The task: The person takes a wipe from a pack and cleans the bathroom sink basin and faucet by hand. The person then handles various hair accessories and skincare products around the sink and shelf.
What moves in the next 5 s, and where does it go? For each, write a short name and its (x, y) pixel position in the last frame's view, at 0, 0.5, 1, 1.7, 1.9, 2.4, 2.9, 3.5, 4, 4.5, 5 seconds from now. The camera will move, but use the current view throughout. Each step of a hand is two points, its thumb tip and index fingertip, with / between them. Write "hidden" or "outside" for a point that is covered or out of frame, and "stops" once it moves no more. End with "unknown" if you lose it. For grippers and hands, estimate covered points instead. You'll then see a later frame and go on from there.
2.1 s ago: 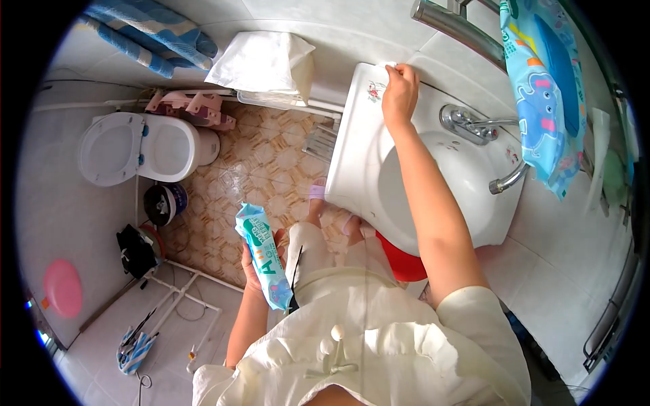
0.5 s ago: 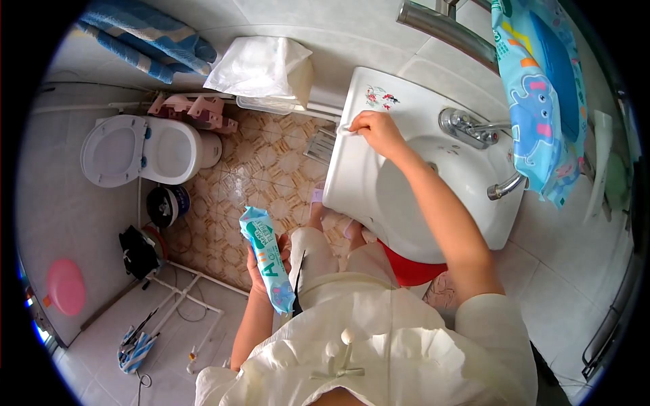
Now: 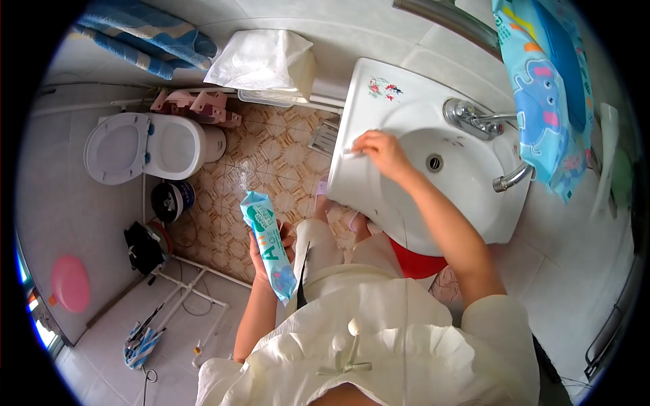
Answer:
small wet wipe pack with blue lid: (268, 247) (270, 248) (269, 250) (268, 256) (271, 256) (316, 155) (374, 108) (367, 116) stops
white wet wipe: (351, 152) (369, 155) (364, 187) (387, 176) (418, 150) (392, 203) (367, 202) (423, 232) (455, 239) (463, 246) (486, 236)
left hand: (246, 231)/(276, 221) (249, 234)/(279, 225) (247, 236)/(277, 227) (248, 243)/(274, 233) (250, 242)/(276, 233) (295, 134)/(306, 132) (356, 86)/(350, 87) (337, 108)/(330, 114) (334, 186)/(330, 180) (366, 198)/(364, 183) (464, 230)/(460, 217)
right hand: (366, 138)/(356, 137) (378, 163)/(366, 154) (367, 178)/(361, 175) (399, 178)/(393, 174) (423, 152)/(423, 146) (393, 202)/(386, 200) (371, 210)/(364, 213) (423, 247)/(424, 249) (456, 244)/(456, 244) (461, 251)/(460, 252) (501, 230)/(496, 220)

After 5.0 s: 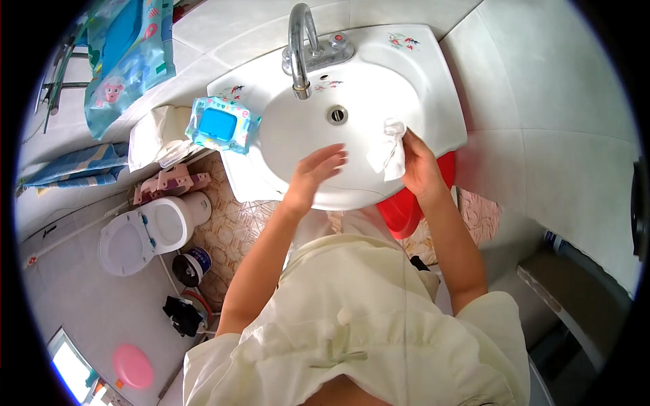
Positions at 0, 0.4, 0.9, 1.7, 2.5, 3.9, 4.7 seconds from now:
white wet wipe: (391, 149) (373, 156) (408, 87) (414, 29) hidden (428, 41) (436, 119)
left hand: (340, 159)/(342, 149) (353, 150)/(350, 153) (322, 165)/(319, 154) (285, 196)/(258, 163) stops
right hand: (408, 130)/(392, 124) (388, 145)/(385, 138) (405, 88)/(402, 88) (413, 37)/(408, 29) (381, 48)/(378, 40) (437, 52)/(426, 41) (448, 143)/(440, 129)

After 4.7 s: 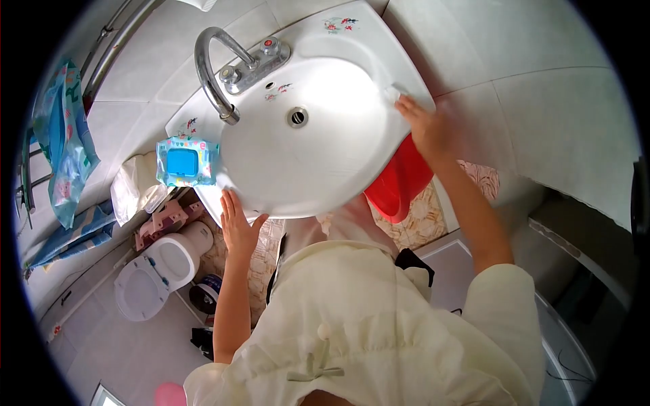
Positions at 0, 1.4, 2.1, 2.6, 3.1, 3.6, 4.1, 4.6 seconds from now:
white wet wipe: (393, 94) (299, 164) (369, 131) (369, 131) (364, 106) (290, 222) (334, 118) (325, 119)
right hand: (413, 117)/(400, 104) (311, 168)/(302, 160) (370, 141)/(369, 136) (381, 141)/(368, 131) (372, 111)/(362, 105) (306, 227)/(296, 221) (341, 131)/(340, 130) (332, 123)/(330, 121)

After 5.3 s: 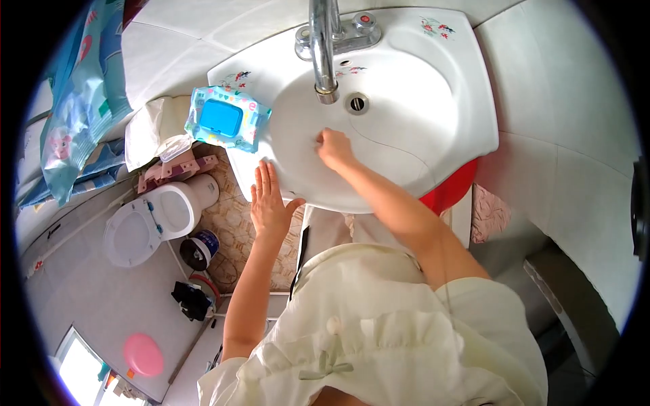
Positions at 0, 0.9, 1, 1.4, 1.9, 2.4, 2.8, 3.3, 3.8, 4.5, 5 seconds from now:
white wet wipe: (318, 145) (375, 77) (375, 82) (367, 84) (336, 83) (313, 121) (298, 143) (355, 139) (350, 143) (381, 116) (378, 122)
right hand: (322, 142)/(321, 139) (374, 84)/(375, 80) (379, 82)/(378, 78) (376, 84)/(376, 83) (336, 86)/(335, 86) (318, 129)/(309, 123) (309, 151)/(296, 144) (364, 141)/(360, 142) (357, 135)/(351, 137) (385, 129)/(385, 128) (390, 133)/(388, 133)

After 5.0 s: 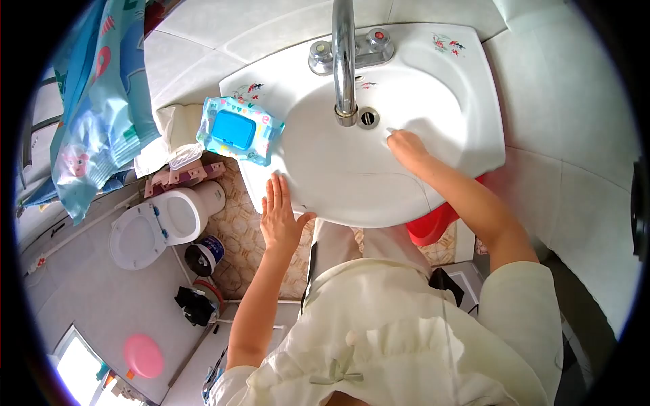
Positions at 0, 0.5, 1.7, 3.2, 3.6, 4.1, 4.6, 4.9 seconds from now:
white wet wipe: (388, 137) (385, 123) (393, 133) (376, 157) (366, 178) (382, 200) (360, 178) (379, 195)
right hand: (399, 148)/(397, 148) (391, 135)/(389, 132) (398, 133)/(397, 133) (381, 162)/(371, 163) (375, 180)/(362, 177) (392, 205)/(385, 201) (364, 182)/(356, 176) (383, 199)/(377, 195)

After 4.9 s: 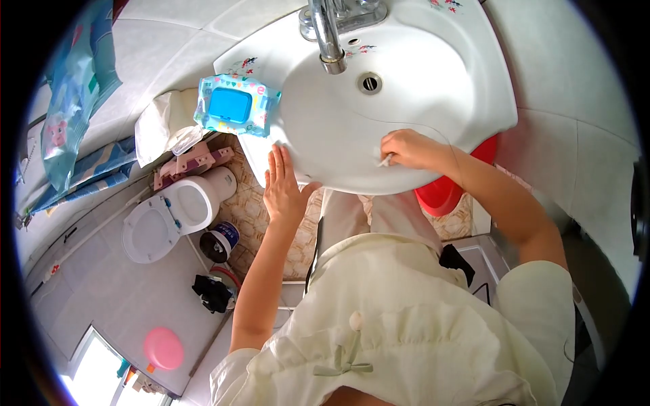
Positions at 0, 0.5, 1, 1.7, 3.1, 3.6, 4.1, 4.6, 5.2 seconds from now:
white wet wipe: (387, 159) (424, 128) (416, 134) (444, 60) (458, 49) (467, 73) (416, 16) (463, 18) (456, 9)
right hand: (392, 163)/(385, 160) (427, 135)/(426, 130) (423, 134)/(418, 134) (438, 71)/(435, 67) (468, 52)/(463, 49) (473, 79)/(470, 77) (421, 17)/(419, 15) (471, 22)/(468, 19) (466, 12)/(462, 7)

